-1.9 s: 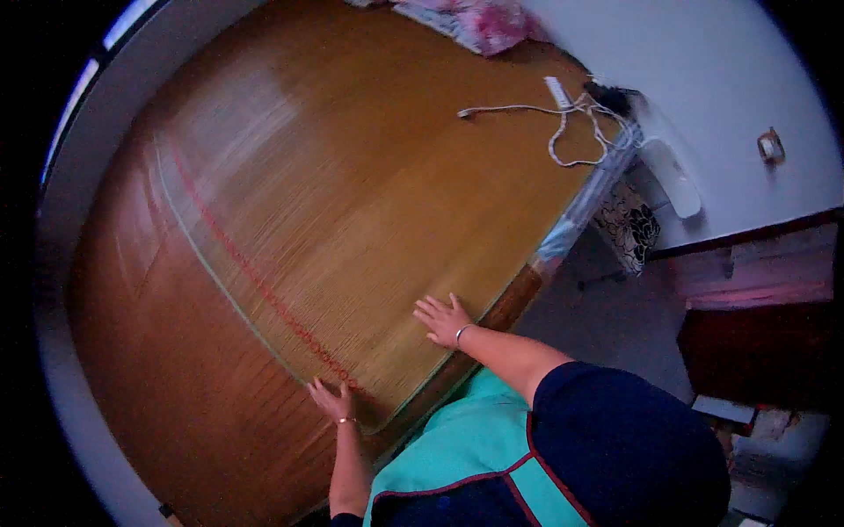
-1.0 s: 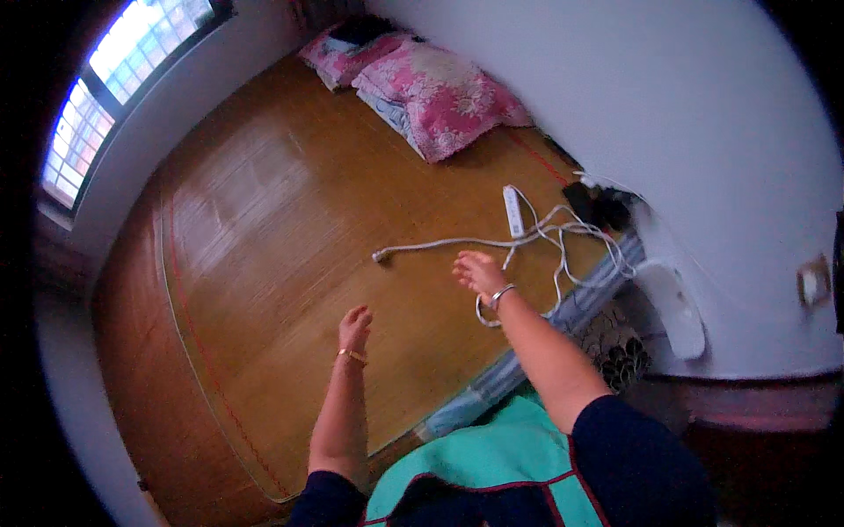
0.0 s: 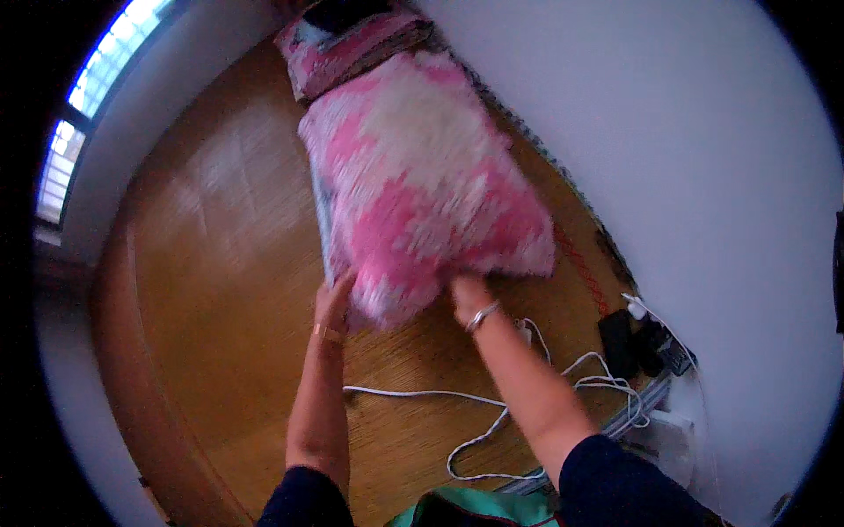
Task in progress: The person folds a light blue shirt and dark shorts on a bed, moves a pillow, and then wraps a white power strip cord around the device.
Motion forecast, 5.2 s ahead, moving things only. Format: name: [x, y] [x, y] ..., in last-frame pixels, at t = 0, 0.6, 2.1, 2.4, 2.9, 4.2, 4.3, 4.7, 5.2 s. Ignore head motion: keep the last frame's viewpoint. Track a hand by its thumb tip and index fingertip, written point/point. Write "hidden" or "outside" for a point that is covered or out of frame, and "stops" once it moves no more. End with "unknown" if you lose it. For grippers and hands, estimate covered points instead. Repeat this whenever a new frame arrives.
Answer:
pink floral covered pillow: [419, 178] [388, 278] stops
tan bamboo mat with red stripe: [290, 277] [290, 277] [290, 277] [290, 277] [290, 277] [241, 218] [243, 217] [233, 194] [233, 194]
left hand: [358, 271]/[362, 266] [326, 446]/[323, 436] outside [159, 497]/[160, 491] [161, 369]/[166, 364] [166, 304]/[175, 314] [167, 307]/[175, 317] [172, 217]/[175, 224] [191, 215]/[192, 223]
right hand: [446, 269]/[445, 260] [411, 439]/[418, 422] outside/[198, 522] [185, 495]/[184, 491] [206, 399]/[206, 400] [198, 261]/[197, 267] [199, 262]/[198, 269] [196, 263]/[194, 270] [195, 273]/[191, 279]

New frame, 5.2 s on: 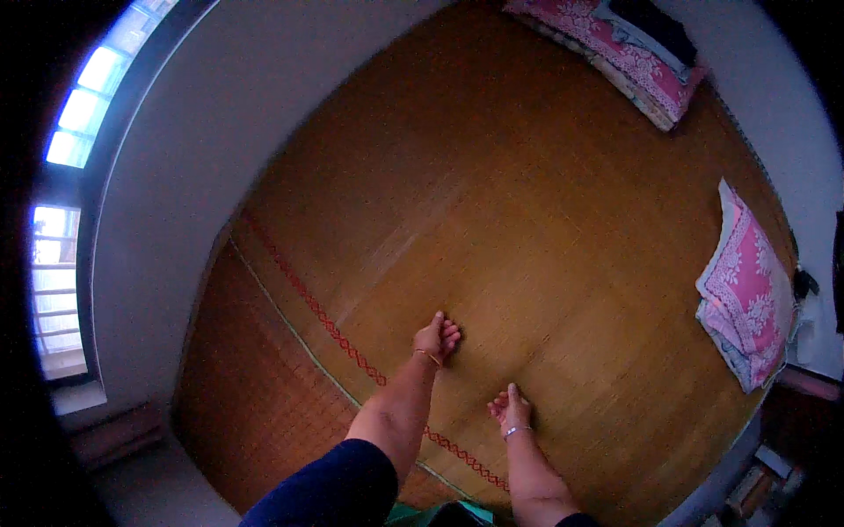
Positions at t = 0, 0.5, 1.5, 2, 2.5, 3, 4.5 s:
tan bamboo mat with red stripe: [521, 244] [521, 244] [587, 314] [616, 327] [580, 316] [487, 234] [637, 245]
left hand: [439, 311]/[447, 322] [435, 308]/[443, 317] [405, 410]/[416, 410] [404, 407]/[419, 406] [394, 403]/[406, 403] [265, 250]/[276, 247] [588, 388]/[603, 364]
right hand: [512, 385]/[503, 395] [515, 389]/[503, 393] [476, 483]/[475, 469] [519, 516]/[523, 508] [535, 518]/[541, 517] [402, 362]/[425, 348] [690, 367]/[705, 364]

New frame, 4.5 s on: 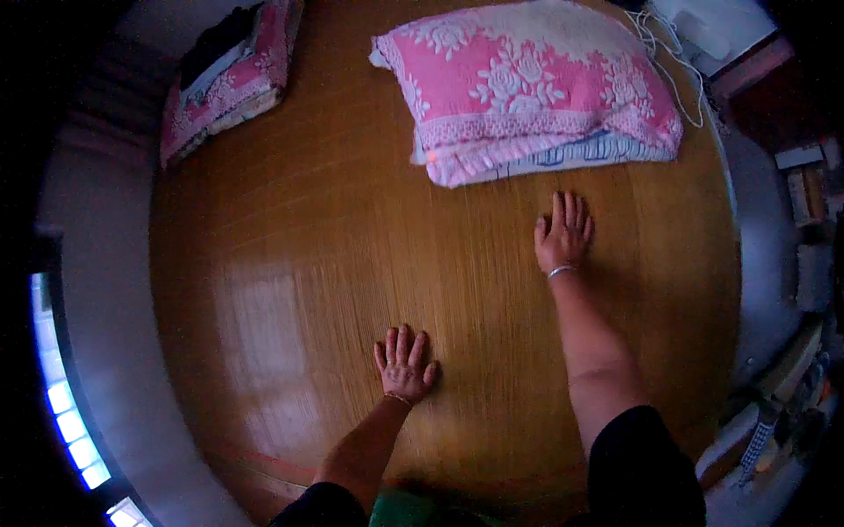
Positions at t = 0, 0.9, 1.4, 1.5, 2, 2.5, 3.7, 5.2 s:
left hand: [435, 362]/[422, 333] [508, 82]/[504, 51] [517, 100]/[511, 69] [519, 103]/[512, 72] [519, 90]/[513, 64] [405, 120]/[395, 136] [347, 62]/[363, 69] [429, 172]/[453, 188]
right hand: [546, 223]/[562, 199] [570, 215]/[566, 191] [602, 57]/[606, 40] [602, 56]/[605, 40] [599, 53]/[600, 39] [652, 95]/[656, 87] [648, 126]/[640, 130] [656, 135]/[646, 148]

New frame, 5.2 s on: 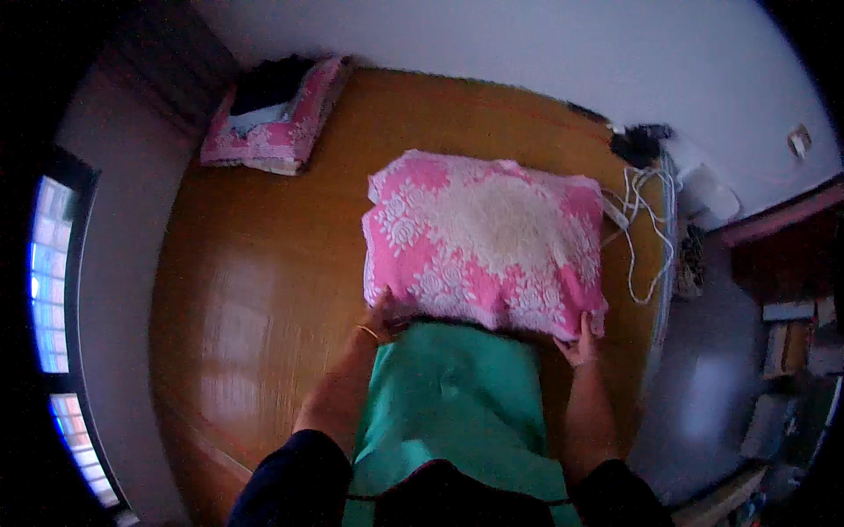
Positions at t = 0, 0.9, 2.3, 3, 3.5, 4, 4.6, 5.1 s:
pink floral covered pillow: [488, 240] [516, 256] [619, 339] stops
white power strip with cord: [615, 213] [615, 213] [615, 213] [615, 213] [634, 296] [706, 478] outside [683, 522]
left hand: [380, 288]/[399, 301] [376, 270]/[382, 281] [597, 314]/[600, 320] [607, 314]/[603, 316] [652, 437]/[648, 435] [723, 490]/[725, 493] outside outside
right hand: [583, 312]/[578, 315] [560, 300]/[558, 291] [635, 346]/[633, 327] [637, 338]/[638, 317] [649, 332]/[652, 315] [734, 467]/[728, 475] [729, 515]/[726, 516] outside

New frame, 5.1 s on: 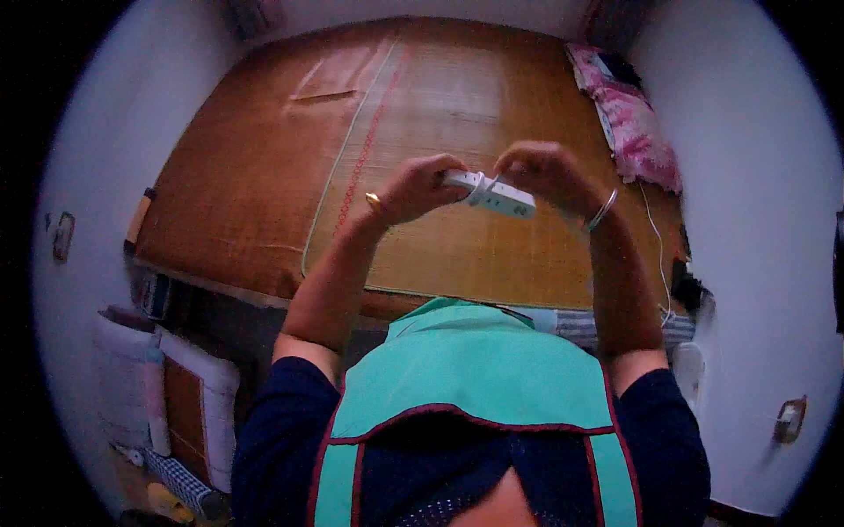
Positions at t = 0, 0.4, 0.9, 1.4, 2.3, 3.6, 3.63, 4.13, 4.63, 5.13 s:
white power strip with cord: [485, 192] [478, 162] [467, 183] [472, 201] [439, 176] [481, 268] [482, 267] [405, 136] [348, 96] [440, 133]
left hand: [461, 188]/[459, 171] [458, 168]/[455, 151] [454, 183]/[453, 162] [451, 197]/[457, 173] [421, 173]/[418, 155] [458, 283]/[483, 226] [459, 282]/[487, 226] [376, 132]/[420, 132] [320, 96]/[358, 86] [410, 119]/[446, 107]
right hand: [504, 182]/[501, 178] [500, 185]/[501, 184] [501, 198]/[497, 201] [516, 175]/[511, 171] [505, 188]/[498, 181] [490, 244]/[487, 257] [491, 243]/[487, 255] [559, 173]/[520, 195] [535, 206]/[528, 192] [550, 178]/[553, 178]

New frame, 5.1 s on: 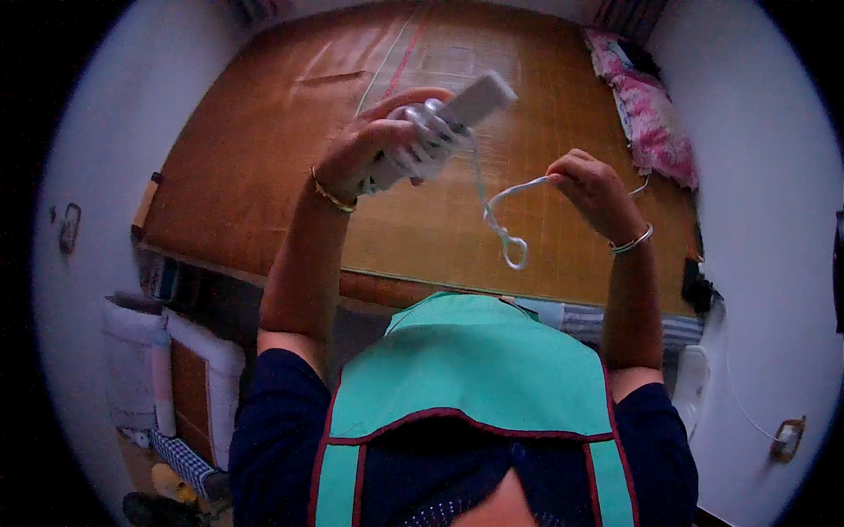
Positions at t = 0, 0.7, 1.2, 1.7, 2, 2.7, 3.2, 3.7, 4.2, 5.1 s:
white power strip with cord: [433, 132] [416, 107] [461, 50] [270, 60] [431, 70] [461, 147] [442, 115] [475, 135] [499, 197] [493, 173]
left hand: [399, 117]/[442, 100] [388, 95]/[433, 85] [422, 42]/[472, 43] [237, 64]/[273, 46] [399, 52]/[433, 52] [448, 157]/[465, 124] [436, 129]/[444, 101] [455, 154]/[462, 105] [476, 205]/[488, 162] [469, 181]/[474, 147]
right hand: [555, 176]/[558, 176] [613, 151]/[602, 150] [523, 185]/[513, 184] [645, 186]/[637, 185] [603, 196]/[605, 181] [506, 157]/[501, 153] [480, 219]/[472, 211] [488, 169]/[482, 166] [492, 152]/[487, 158] [498, 172]/[486, 181]

